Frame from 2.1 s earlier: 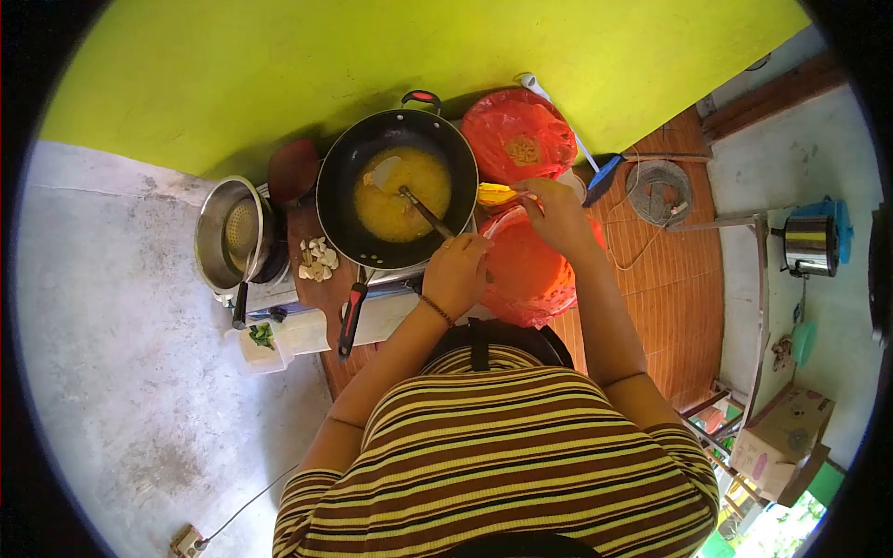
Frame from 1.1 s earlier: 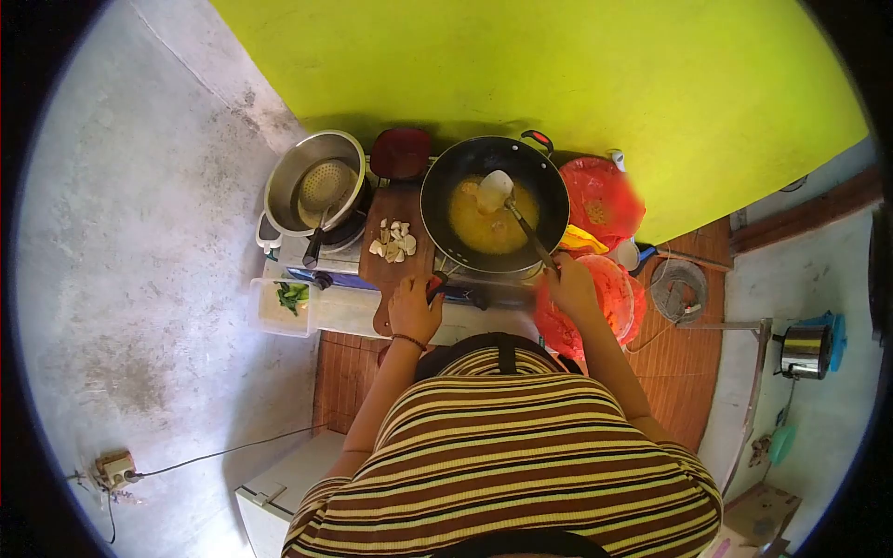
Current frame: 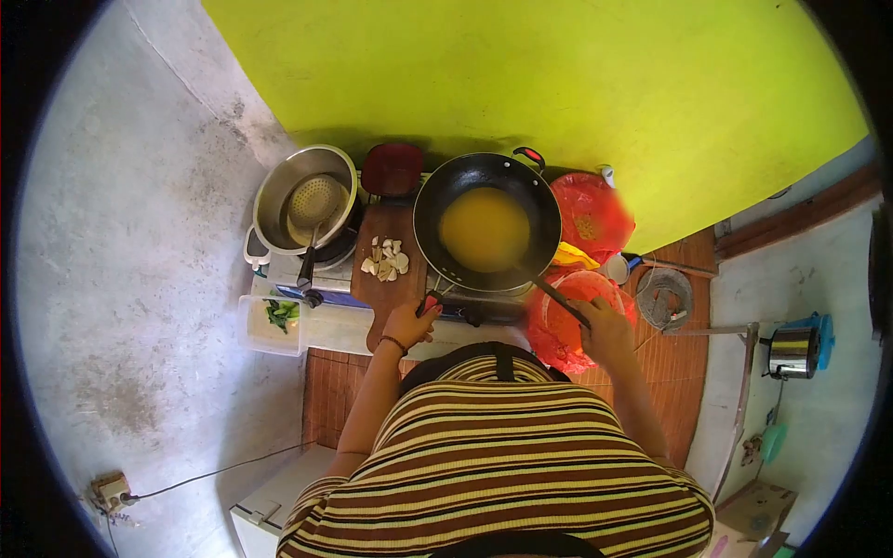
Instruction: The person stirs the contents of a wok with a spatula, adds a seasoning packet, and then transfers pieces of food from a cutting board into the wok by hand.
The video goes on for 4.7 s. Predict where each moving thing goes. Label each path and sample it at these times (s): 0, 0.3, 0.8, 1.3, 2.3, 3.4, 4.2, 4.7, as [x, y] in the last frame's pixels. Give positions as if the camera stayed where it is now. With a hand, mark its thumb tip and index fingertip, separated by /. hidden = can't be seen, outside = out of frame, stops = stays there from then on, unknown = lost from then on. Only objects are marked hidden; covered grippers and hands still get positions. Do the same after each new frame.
metal spatula with dark handle: [537, 283] [523, 247] [520, 217] [510, 221] [500, 244] [526, 253] [509, 242] [507, 242]
right hand: [586, 326]/[577, 303] [563, 300]/[557, 277] [547, 258]/[541, 241] [551, 270]/[543, 251] [550, 296]/[540, 274] [561, 303]/[554, 282] [550, 292]/[541, 268] [551, 291]/[542, 270]

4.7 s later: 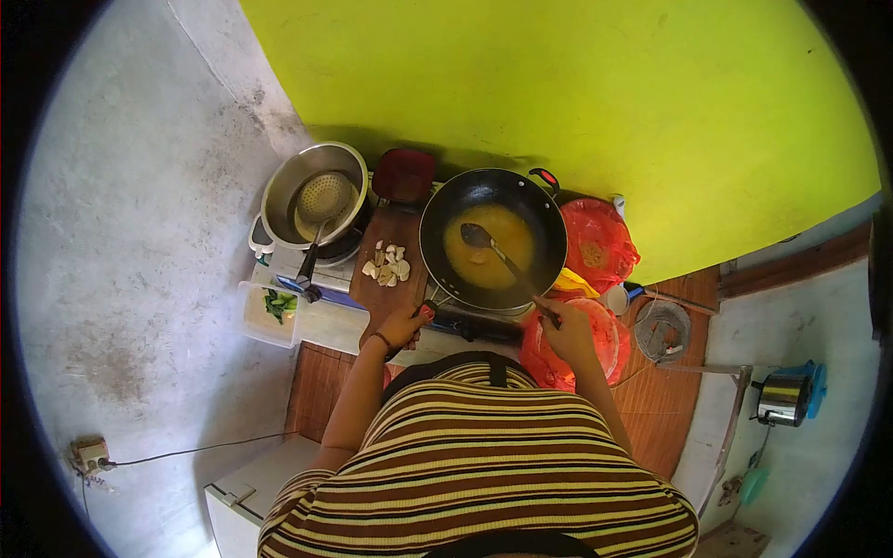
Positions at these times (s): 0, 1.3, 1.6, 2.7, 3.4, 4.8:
metal spatula with dark handle: [509, 264] [525, 265] [527, 251] [521, 280] [531, 254] [540, 248]
right hand: [547, 318]/[540, 296] [543, 315]/[541, 297] [546, 308]/[546, 292] [548, 321]/[541, 315] [544, 301]/[550, 273] [550, 298]/[553, 279]

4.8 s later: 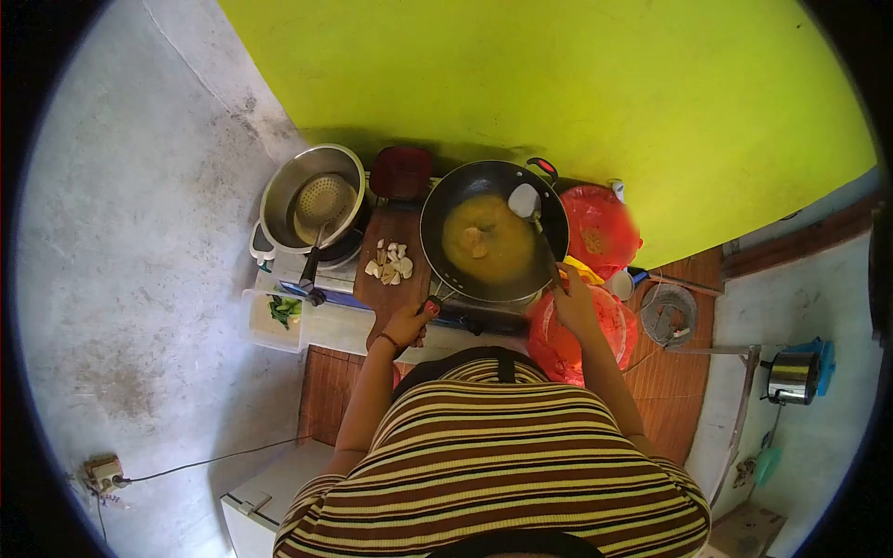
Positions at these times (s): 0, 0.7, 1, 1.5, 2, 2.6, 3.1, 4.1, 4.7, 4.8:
metal spatula with dark handle: [541, 237] [504, 246] [512, 253] [525, 269] [508, 253] [543, 275] [540, 279] [521, 257] [487, 268] [495, 289]
right hand: [555, 287]/[556, 267] [536, 289]/[529, 269] [546, 306]/[540, 280] [555, 321]/[549, 292] [542, 309]/[533, 286] [591, 334]/[582, 307] [570, 324]/[562, 297] [554, 317]/[550, 291] [515, 334]/[510, 301] [511, 336]/[507, 304]

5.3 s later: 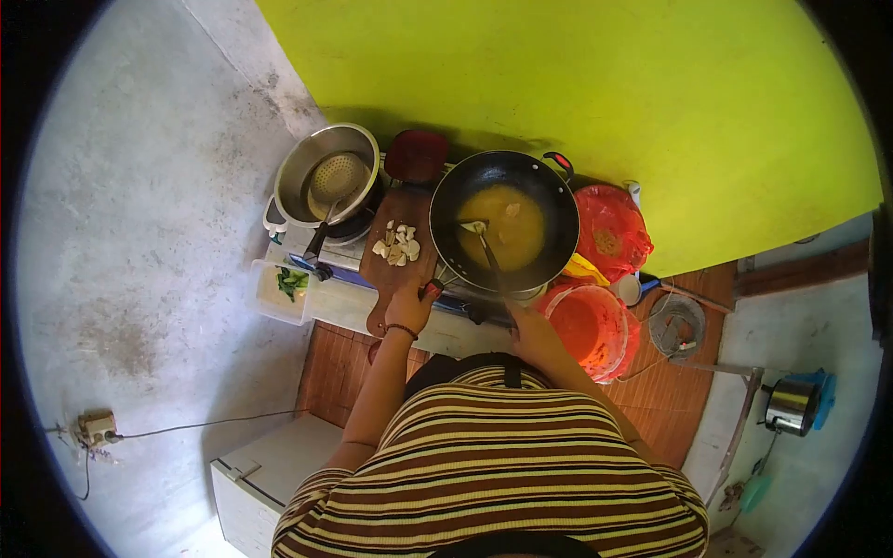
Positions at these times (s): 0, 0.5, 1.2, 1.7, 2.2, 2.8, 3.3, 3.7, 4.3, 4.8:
metal spatula with dark handle: [491, 258] [494, 245] [484, 238] stops
pale food slice: hidden hidden hidden hidden hidden [384, 243] [413, 238] [455, 241] [467, 237] [467, 237]
pale food slice: hidden hidden hidden hidden hidden hidden hidden hidden [381, 238] [444, 242]
left hand: [437, 294]/[424, 283] [429, 296]/[419, 291] [373, 280]/[371, 275] [372, 276]/[364, 267] [373, 273]/[361, 266] [389, 286]/[384, 299] [383, 264]/[372, 257] [388, 263]/[381, 254] [366, 283]/[357, 277] [402, 258]/[393, 247]
right hand: [514, 332]/[510, 295] [504, 313]/[504, 283] [394, 283]/[388, 270] [386, 252]/[379, 244] [378, 254]/[372, 245] [379, 256]/[371, 250] [411, 240]/[411, 234] [444, 247]/[442, 242] [374, 252]/[374, 246] [440, 244]/[445, 235]

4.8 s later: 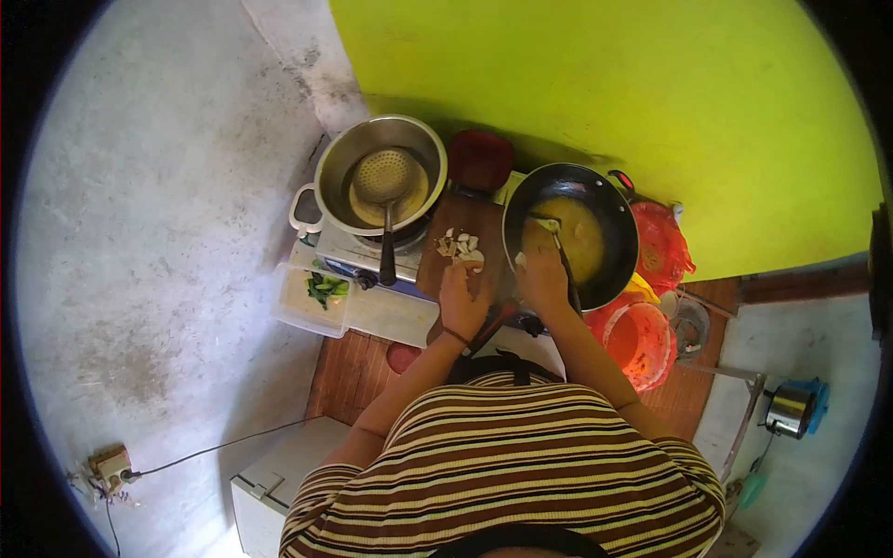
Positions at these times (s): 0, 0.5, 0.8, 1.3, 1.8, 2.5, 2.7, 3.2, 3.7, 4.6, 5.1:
metal spatula with dark handle: [564, 257] [566, 262] [573, 263] [573, 279] [588, 277] [595, 275] [588, 281] [598, 277] [610, 293] [593, 283] [591, 273]
pale food slice: [520, 259] [561, 271] [561, 271] hidden hidden hidden hidden hidden hidden hidden hidden
left hand: [488, 279]/[478, 266] [534, 336]/[530, 318] [538, 353]/[532, 335] [522, 328]/[526, 309] [519, 322]/[520, 298] [519, 326]/[518, 297] [520, 326]/[519, 297] [517, 325]/[511, 293] [514, 325]/[503, 302] stops
right hand: [524, 264]/[529, 255] [585, 318]/[599, 309] [581, 325]/[591, 306] [593, 345]/[597, 322] [607, 344]/[611, 320] [604, 334]/[607, 316] [602, 332]/[603, 314] [613, 342]/[615, 321] [638, 354]/[636, 332] [612, 341]/[611, 322] [613, 340]/[614, 318]

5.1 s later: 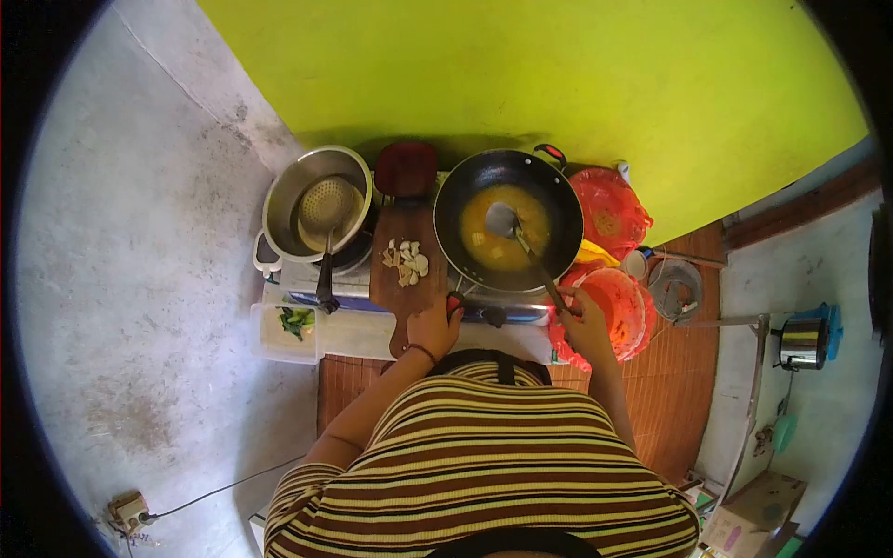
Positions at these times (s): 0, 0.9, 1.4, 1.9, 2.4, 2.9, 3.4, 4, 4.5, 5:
metal spatula with dark handle: [527, 250] [526, 243] [531, 245] [521, 250] [514, 262] [518, 261] [508, 259] [536, 247] [530, 270] [552, 242]
right hand: [564, 312]/[561, 289] [554, 315]/[554, 292] [545, 299]/[547, 277] [546, 296]/[542, 276] [541, 304]/[535, 284] [540, 308]/[536, 285] [542, 310]/[535, 288] [561, 307]/[561, 281] [569, 326]/[562, 298] [570, 304]/[573, 276]

